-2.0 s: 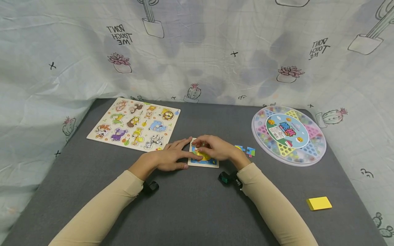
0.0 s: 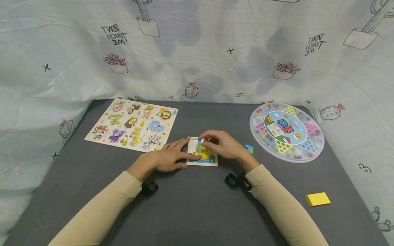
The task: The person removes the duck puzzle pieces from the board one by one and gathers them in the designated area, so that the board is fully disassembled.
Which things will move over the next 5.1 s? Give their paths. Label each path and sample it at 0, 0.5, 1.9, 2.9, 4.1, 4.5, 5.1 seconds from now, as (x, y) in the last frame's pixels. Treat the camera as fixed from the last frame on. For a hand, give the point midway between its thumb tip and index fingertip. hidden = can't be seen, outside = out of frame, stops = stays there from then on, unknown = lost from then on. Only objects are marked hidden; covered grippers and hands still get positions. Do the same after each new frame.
blue and orange puzzle piece: (200, 144) (208, 144) (226, 158) stops
right hand: (199, 142) (207, 144) (225, 156) (224, 156) (203, 148) (200, 147) (199, 150)

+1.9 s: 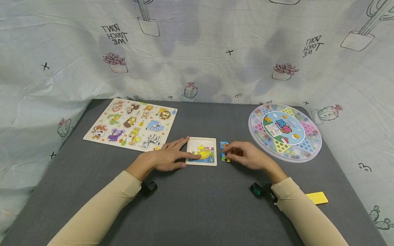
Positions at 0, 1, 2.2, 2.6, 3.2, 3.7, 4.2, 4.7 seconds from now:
right hand: (224, 155) (223, 156) (202, 147) (199, 147) stops

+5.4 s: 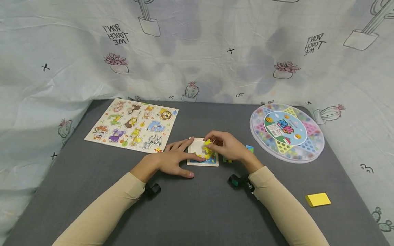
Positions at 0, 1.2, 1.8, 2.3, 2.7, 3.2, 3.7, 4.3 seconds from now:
yellow cross-shaped puzzle piece: (208, 145) (231, 150) (239, 154) (239, 156) (238, 158) (238, 159) (241, 161) (241, 161)
right hand: (203, 145) (228, 149) (237, 155) (237, 157) (237, 157) (236, 156) (227, 150) (212, 147)

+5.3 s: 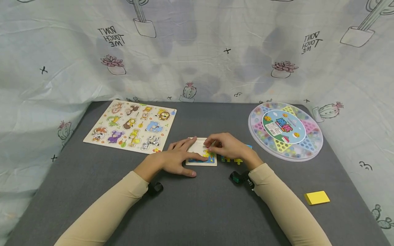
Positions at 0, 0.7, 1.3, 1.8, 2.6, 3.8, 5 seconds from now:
yellow and pink puzzle piece: (209, 152) (209, 152) (209, 151) (212, 147) (228, 151) (248, 160) (248, 161)
right hand: (205, 149) (203, 149) (204, 151) (209, 146) (226, 150) (246, 160) (237, 153)

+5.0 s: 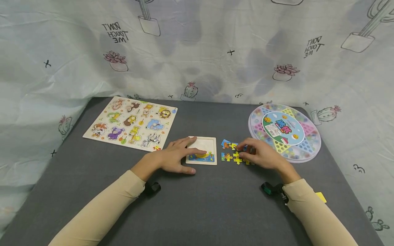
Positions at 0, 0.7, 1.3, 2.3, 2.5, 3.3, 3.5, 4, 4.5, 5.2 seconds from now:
blue and green corner puzzle piece: (193, 158) (193, 158) (193, 158) (193, 157) (193, 156) (193, 156) (193, 156) (193, 156) (193, 155) (196, 151)
left hand: (198, 163) (187, 163) (191, 170) unknown
right hand: (237, 153) (223, 145) (212, 144) (191, 154) (190, 155) (190, 155) (190, 156) (191, 156) (191, 155) (194, 150)

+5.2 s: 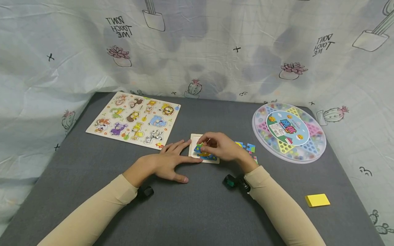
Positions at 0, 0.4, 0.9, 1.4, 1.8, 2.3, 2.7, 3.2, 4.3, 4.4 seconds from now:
blue and green corner puzzle piece: (199, 149) (206, 147) (220, 150) (229, 155) (234, 161) (232, 168) stops
right hand: (197, 148) (204, 146) (219, 149) (228, 154) (234, 159) (231, 167) (229, 168) (229, 166) (208, 154) (205, 154)

